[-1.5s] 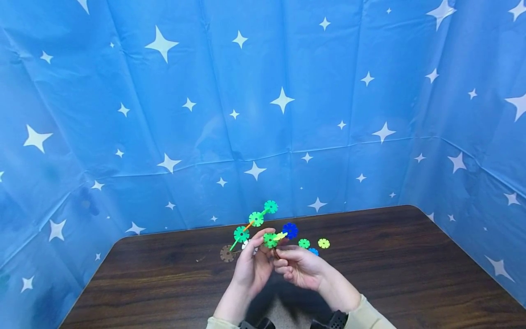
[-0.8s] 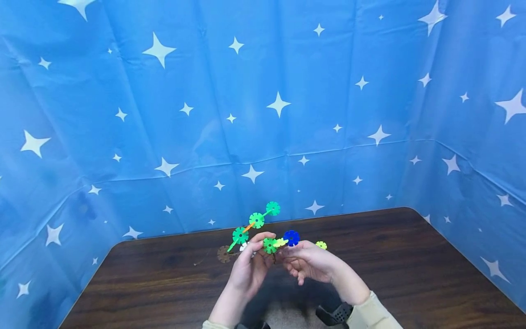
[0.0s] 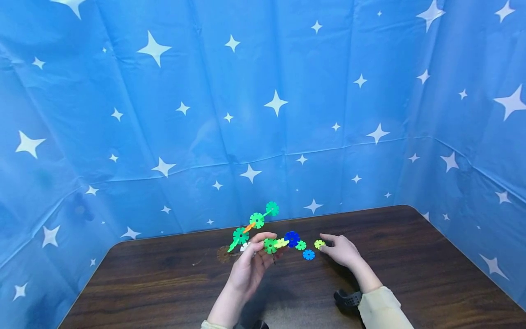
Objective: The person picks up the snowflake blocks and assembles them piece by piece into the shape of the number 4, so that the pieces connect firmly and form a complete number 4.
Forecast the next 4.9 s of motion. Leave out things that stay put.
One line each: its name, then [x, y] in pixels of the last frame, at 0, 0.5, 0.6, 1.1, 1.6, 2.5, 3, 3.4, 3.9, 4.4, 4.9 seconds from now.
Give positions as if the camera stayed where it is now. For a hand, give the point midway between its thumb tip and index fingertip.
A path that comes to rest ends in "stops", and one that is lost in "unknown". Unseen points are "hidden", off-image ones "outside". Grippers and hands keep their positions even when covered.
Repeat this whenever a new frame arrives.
yellow snowflake block: [320, 245] [323, 249] [323, 249] [300, 251] [276, 267] [274, 265] [274, 263] stops
right hand: [311, 235] [312, 241] [313, 242] [292, 245] [271, 262] [269, 260] [269, 258] stops

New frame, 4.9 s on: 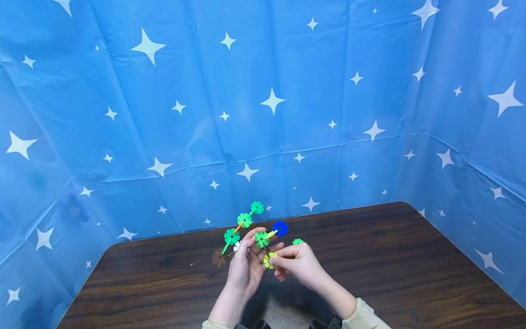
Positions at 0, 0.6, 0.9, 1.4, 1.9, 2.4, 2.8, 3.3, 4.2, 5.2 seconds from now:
multicolored snowflake block assembly: [261, 239] [258, 237] [259, 237] [261, 239] [266, 241] [271, 235] stops
light blue snowflake block: [306, 253] [306, 253] [306, 253] [306, 253] [306, 253] [306, 253] [306, 253] [306, 253] [305, 252] [308, 240]
right hand: [264, 254] [263, 250] [263, 251] [263, 251] [264, 254] [268, 246] [270, 247] [277, 245] [297, 246] [297, 231]

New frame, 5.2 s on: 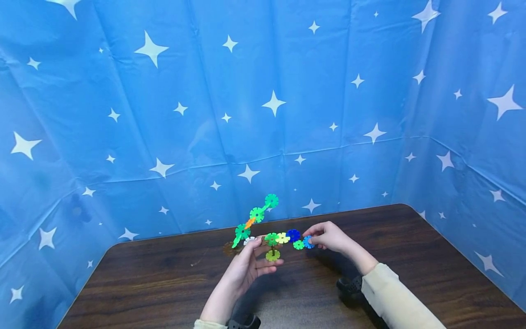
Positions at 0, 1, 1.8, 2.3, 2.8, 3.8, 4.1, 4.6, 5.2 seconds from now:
light blue snowflake block: [308, 241] [273, 222] [270, 229] [269, 230] [272, 231] [269, 227] stops
right hand: [298, 232] [269, 214] [265, 220] [264, 226] [265, 230] [271, 227] [283, 227] [289, 232] [288, 237]

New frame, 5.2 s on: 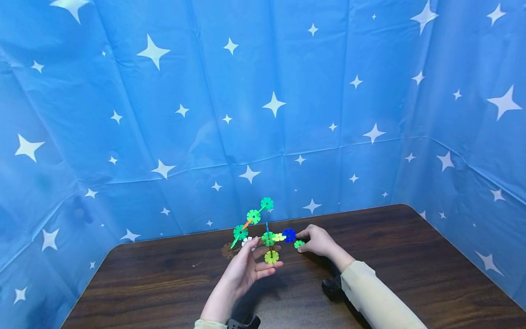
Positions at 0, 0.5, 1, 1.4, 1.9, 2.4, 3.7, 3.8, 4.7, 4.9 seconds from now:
green snowflake block: [299, 245] [302, 244] [301, 221] [281, 208] [268, 216] stops
right hand: [289, 237] [291, 237] [290, 213] [273, 201] [262, 208] [261, 209] [262, 211] [261, 212] [261, 221] [260, 222]

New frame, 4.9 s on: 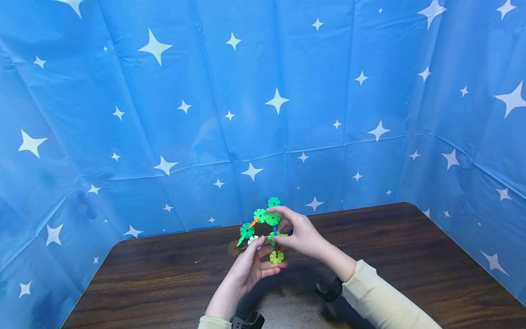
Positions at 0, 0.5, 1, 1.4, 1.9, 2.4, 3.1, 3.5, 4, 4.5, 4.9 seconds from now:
left hand: [263, 231] [263, 231] [263, 231] [266, 233] [262, 231] [264, 231] [264, 231] [264, 232] [264, 231] [250, 224] [240, 222]
right hand: [263, 220] [263, 220] [263, 219] [265, 222] [265, 219] [266, 234] [266, 235] [266, 235] [266, 233] [267, 233] [270, 229]

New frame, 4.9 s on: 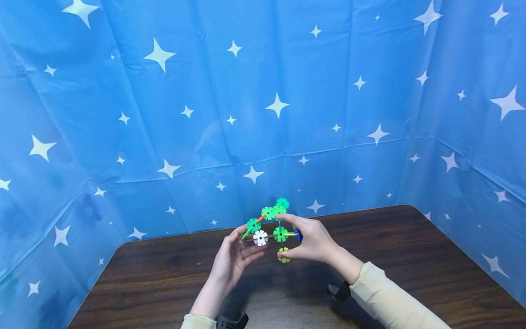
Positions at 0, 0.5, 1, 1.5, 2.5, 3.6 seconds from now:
multicolored snowflake block assembly: [280, 234] [282, 232] [278, 232] [275, 238] [274, 249] [273, 252]
yellow snowflake block: [284, 255] [286, 253] [281, 252] [278, 256] [276, 265] [276, 267]
light blue snowflake block: [280, 223] [281, 221] [277, 222] [274, 231] [272, 244] [272, 245]
green snowflake block: [279, 212] [280, 211] [277, 213] [273, 223] [271, 238] [271, 240]
left hand: [241, 224] [242, 232] [240, 233] [239, 238] [239, 249] [237, 248]
right hand: [271, 231] [272, 230] [267, 228] [264, 231] [264, 241] [265, 244]

